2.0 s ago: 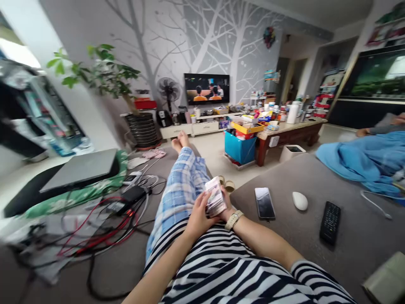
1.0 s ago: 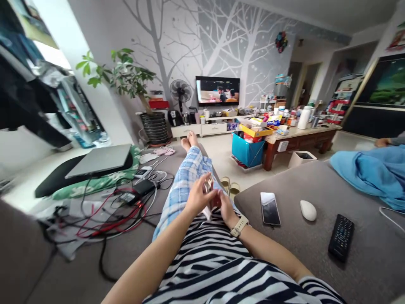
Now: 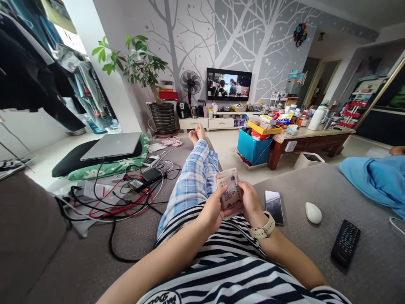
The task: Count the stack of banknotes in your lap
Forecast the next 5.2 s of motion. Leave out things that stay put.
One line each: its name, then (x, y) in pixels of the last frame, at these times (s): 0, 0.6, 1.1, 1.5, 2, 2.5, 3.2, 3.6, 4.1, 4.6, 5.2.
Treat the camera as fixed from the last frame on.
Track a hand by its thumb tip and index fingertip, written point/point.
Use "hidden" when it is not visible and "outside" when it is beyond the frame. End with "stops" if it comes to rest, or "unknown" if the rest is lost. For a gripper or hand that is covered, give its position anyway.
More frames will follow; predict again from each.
stack of purple banknotes: (228, 191) (231, 200) (228, 198) (232, 200) (238, 200) (239, 200) (237, 201) (238, 201) (237, 200) (241, 197) (239, 205)
right hand: (238, 184)/(235, 186) (242, 188)/(229, 188) (231, 193)/(228, 188) (234, 197)/(228, 190) (246, 182)/(232, 188) (243, 184)/(232, 188) (240, 186)/(229, 191) (241, 186)/(230, 189) (240, 187)/(230, 190) (244, 187)/(243, 180) (242, 195)/(239, 189)

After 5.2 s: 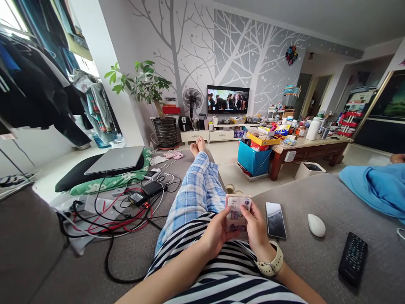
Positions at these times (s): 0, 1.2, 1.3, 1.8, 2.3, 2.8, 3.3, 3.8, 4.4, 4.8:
stack of purple banknotes: (238, 217) (226, 210) (226, 210) (223, 207) (225, 209) (225, 211) (226, 212) (226, 213) (229, 219) (242, 211)
left hand: (230, 207)/(237, 209) (222, 209)/(228, 210) (221, 210)/(227, 209) (221, 208)/(226, 207) (222, 208)/(227, 207) (224, 209)/(229, 209) (221, 209)/(229, 208) (222, 211)/(228, 210) (228, 214)/(231, 209) (237, 199)/(243, 199)
right hand: (241, 206)/(238, 200) (239, 206)/(238, 204) (237, 208)/(238, 209) (225, 218)/(234, 197) (232, 211)/(237, 199) (236, 208)/(239, 217) (238, 213)/(235, 214) (243, 213)/(240, 225) (238, 207)/(240, 215) (250, 198)/(250, 205)

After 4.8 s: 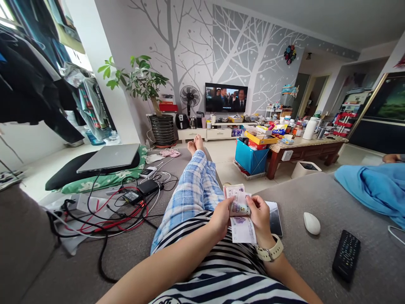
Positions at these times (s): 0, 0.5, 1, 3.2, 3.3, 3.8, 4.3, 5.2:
stack of purple banknotes: (239, 210) (230, 212) (228, 215) stops
left hand: (234, 198)/(240, 198) (225, 201)/(230, 200) (225, 206)/(229, 202) (226, 205)/(230, 202) (225, 205)/(230, 202) (229, 209)/(228, 200) unknown
right hand: (247, 197)/(247, 204) (240, 204)/(237, 208) (242, 203)/(239, 213) stops

